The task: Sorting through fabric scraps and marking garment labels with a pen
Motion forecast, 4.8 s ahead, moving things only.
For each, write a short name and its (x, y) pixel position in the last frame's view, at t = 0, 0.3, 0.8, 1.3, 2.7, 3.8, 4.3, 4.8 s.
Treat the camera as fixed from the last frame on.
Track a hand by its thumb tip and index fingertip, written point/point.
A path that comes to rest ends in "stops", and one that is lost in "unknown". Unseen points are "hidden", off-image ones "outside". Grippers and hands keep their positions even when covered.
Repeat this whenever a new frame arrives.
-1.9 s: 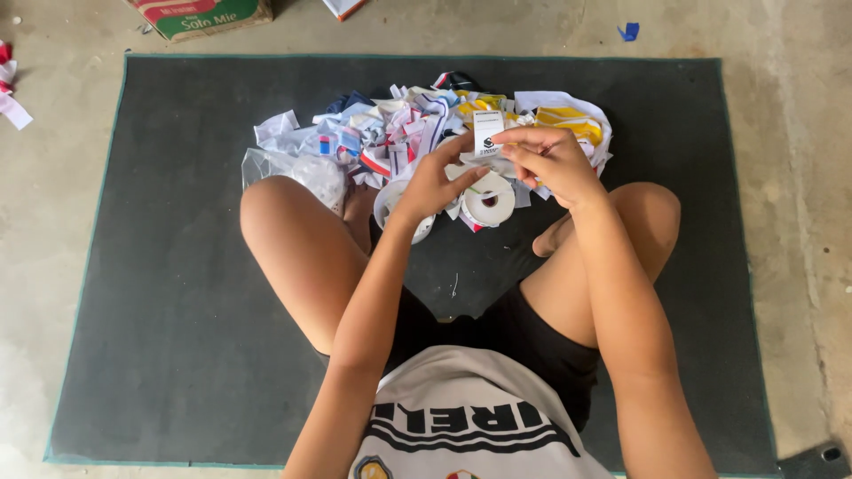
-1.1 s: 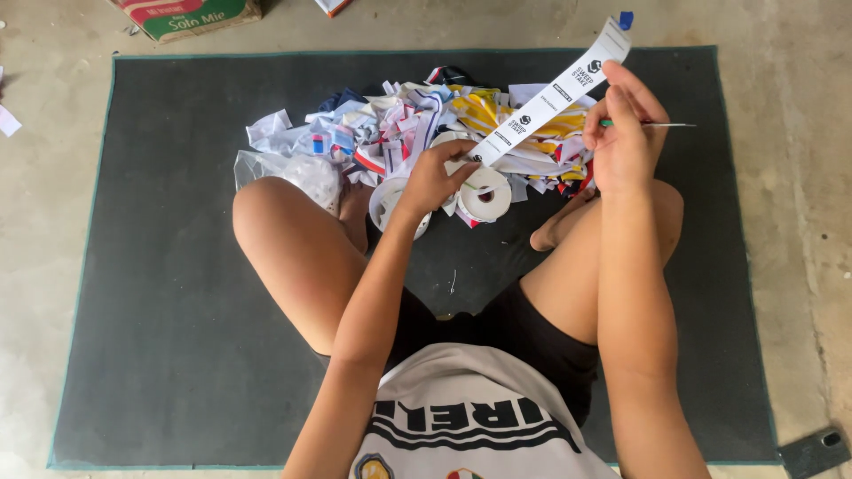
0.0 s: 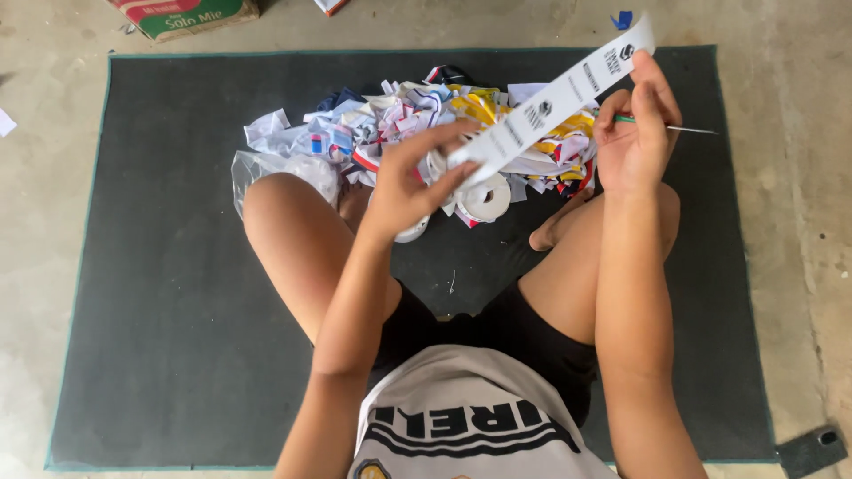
white printed label strip: (546, 109) (566, 87) (571, 87) (511, 121) (492, 96) (491, 119) (497, 119) (498, 120)
small red and green thread snips: (662, 125) (661, 115) (645, 118) (594, 122) (558, 121) (538, 117) (530, 132) (531, 132)
left hand: (473, 166)/(476, 128) (488, 111)/(493, 56) (463, 162)/(469, 112) (502, 156)/(493, 83) (501, 130)/(496, 72) (507, 152)/(505, 90) (506, 162)/(511, 89) (503, 164)/(510, 90)
right hand: (640, 88)/(637, 57) (674, 74)/(685, 44) (606, 86)/(600, 76) (533, 113)/(520, 113) (536, 108)/(542, 107) (510, 108)/(511, 95) (525, 105)/(538, 112) (524, 113)/(534, 113)

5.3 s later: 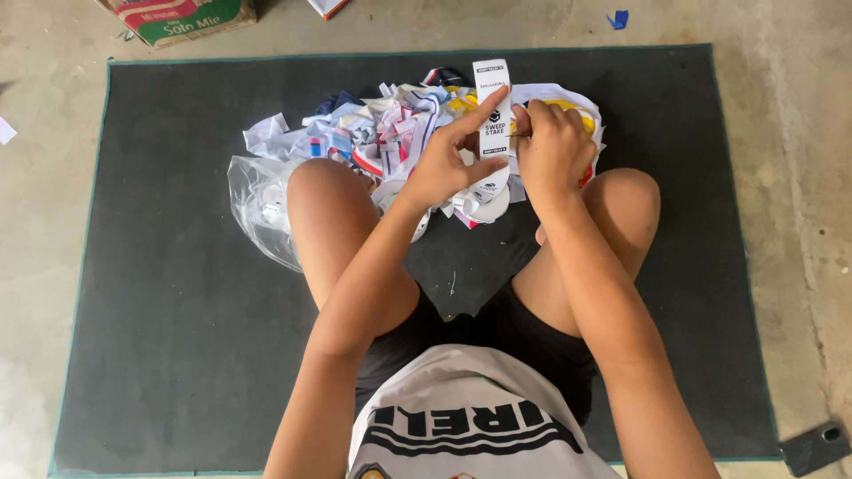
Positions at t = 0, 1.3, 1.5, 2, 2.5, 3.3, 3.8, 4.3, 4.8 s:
right hand: (522, 105)/(534, 125) (514, 116)/(520, 129) (516, 118)/(519, 128) (517, 117)/(517, 120) (515, 118)/(515, 126) (518, 122)/(516, 124) (516, 118)/(515, 120) stops

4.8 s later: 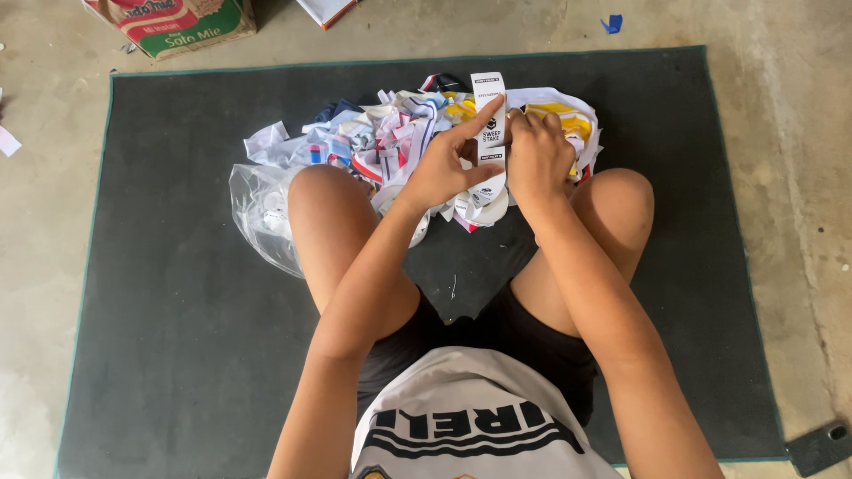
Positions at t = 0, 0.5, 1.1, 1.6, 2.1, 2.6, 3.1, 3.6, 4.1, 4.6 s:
white printed label strip: (491, 134) (491, 135) (490, 135) (492, 136) (491, 138) (491, 140) (491, 139) (490, 137) (491, 139) (487, 166)
small red and green thread snips: (507, 145) (507, 146) (507, 144) (506, 145) (504, 147) (505, 148) (503, 148) (504, 147) (504, 146) (548, 129)

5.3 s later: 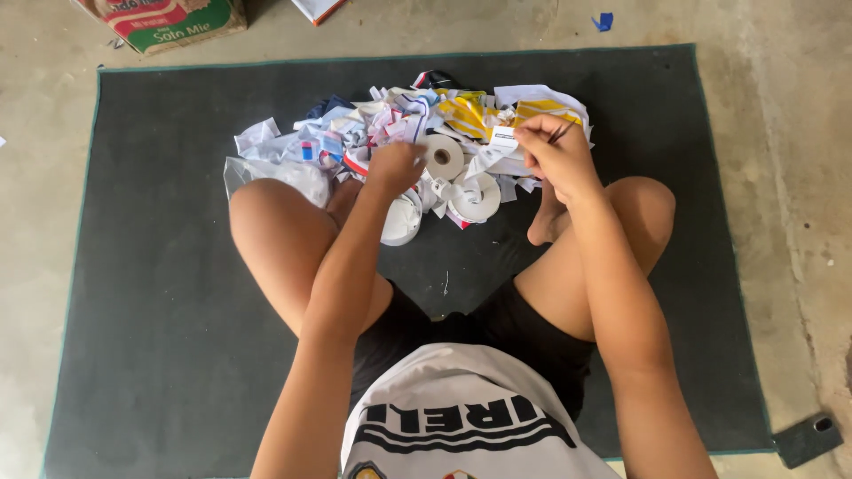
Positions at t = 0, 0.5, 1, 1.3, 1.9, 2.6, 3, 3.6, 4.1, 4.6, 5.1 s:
white printed label strip: (501, 144) (497, 153) (496, 154) (488, 160) (535, 159) (481, 158) (480, 150) (480, 142) (477, 136) (477, 129) (494, 134)
small red and green thread snips: (558, 133) (553, 134) (550, 137) (542, 140) (600, 123) (549, 113) (540, 134) (526, 163) (539, 137) (542, 99) (557, 105)
single cut white label: (419, 156) (399, 214) hidden hidden hidden hidden hidden hidden hidden hidden hidden
left hand: (425, 160)/(428, 154) (400, 214)/(398, 198) (448, 184)/(448, 145) (492, 195)/(494, 159) (510, 206)/(526, 164) (478, 167)/(485, 137) (482, 170)/(482, 131) (481, 171)/(477, 122) (480, 165)/(475, 111) (483, 159)/(477, 107) (498, 160)/(493, 107)
right hand: (515, 132)/(513, 131) (513, 131)/(510, 132) (510, 136)/(507, 134) (503, 137)/(500, 136) (562, 99)/(561, 104) (551, 133)/(550, 116) (549, 141)/(548, 132) (542, 170)/(538, 162) (548, 140)/(537, 129) (547, 105)/(543, 95) (556, 113)/(562, 104)

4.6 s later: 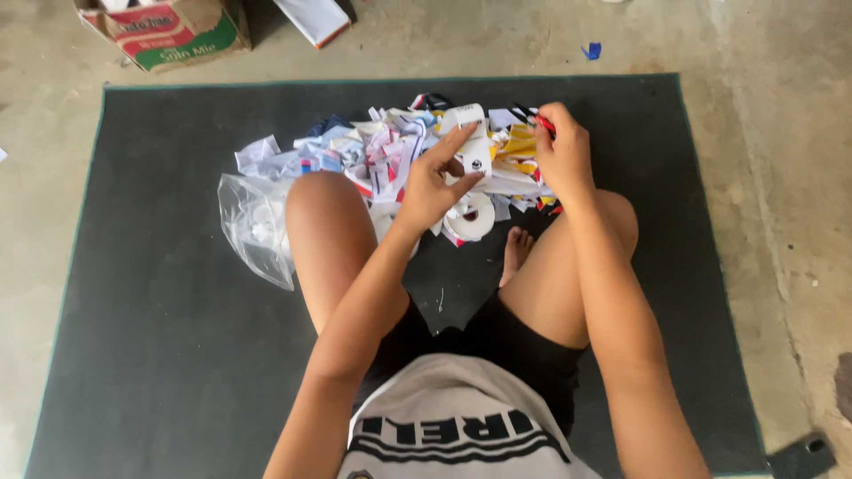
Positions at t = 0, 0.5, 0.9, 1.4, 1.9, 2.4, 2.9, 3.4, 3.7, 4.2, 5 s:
white printed label strip: (473, 146) (489, 151) (461, 151) (479, 133) (506, 169) (515, 148) (505, 158) (488, 171) (484, 167) (485, 171) (467, 187)
small red and green thread snips: (535, 120) (549, 125) (534, 137) (536, 151) (547, 158) (580, 124) (567, 143) (544, 146) stops
left hand: (478, 175)/(473, 125) (493, 177)/(488, 126) (470, 171)/(474, 142) (465, 180)/(493, 147) (487, 207)/(521, 182) (500, 213)/(524, 178) (488, 164)/(491, 151) (471, 151)/(512, 176) (468, 148)/(502, 176) (469, 147)/(510, 177) (464, 150)/(507, 168)
right hand: (539, 125)/(536, 116) (549, 133)/(554, 125) (529, 145)/(543, 134) (521, 140)/(530, 135) (519, 156)/(515, 162) (525, 130)/(527, 128) (514, 147)/(516, 150) (496, 155)/(498, 156) (488, 154)/(492, 154) (491, 159)/(496, 163) (498, 148)/(495, 145)

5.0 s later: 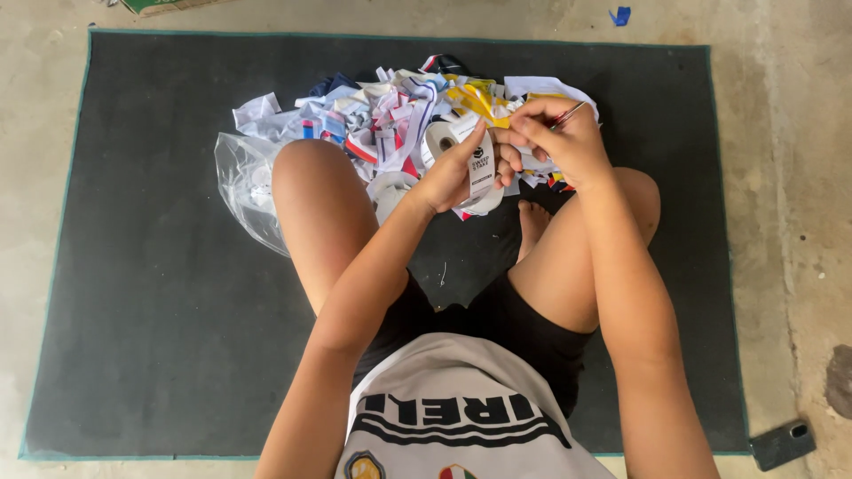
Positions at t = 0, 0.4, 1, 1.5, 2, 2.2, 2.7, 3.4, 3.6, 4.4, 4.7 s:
white printed label strip: (481, 162) (453, 139) (463, 125) (465, 134) (493, 121) (486, 107) (487, 109) (499, 117) stops
small red and green thread snips: (563, 118) (553, 129) (520, 141) (529, 142) (545, 126) (542, 124) (550, 122) (526, 131) stops
left hand: (481, 122)/(524, 143) (442, 101)/(504, 98) (484, 134)/(511, 103) (477, 125)/(513, 101) (477, 118)/(482, 102) (487, 138)/(466, 88) (480, 131)/(484, 95) (500, 157)/(495, 99) stops
right hand: (516, 121)/(513, 118) (524, 114)/(528, 115) (531, 117)/(531, 135) (489, 158)/(484, 148) (510, 125)/(508, 121) (507, 128)/(505, 126) (514, 124)/(520, 106) (529, 116)/(537, 102) (523, 111)/(534, 99) stops

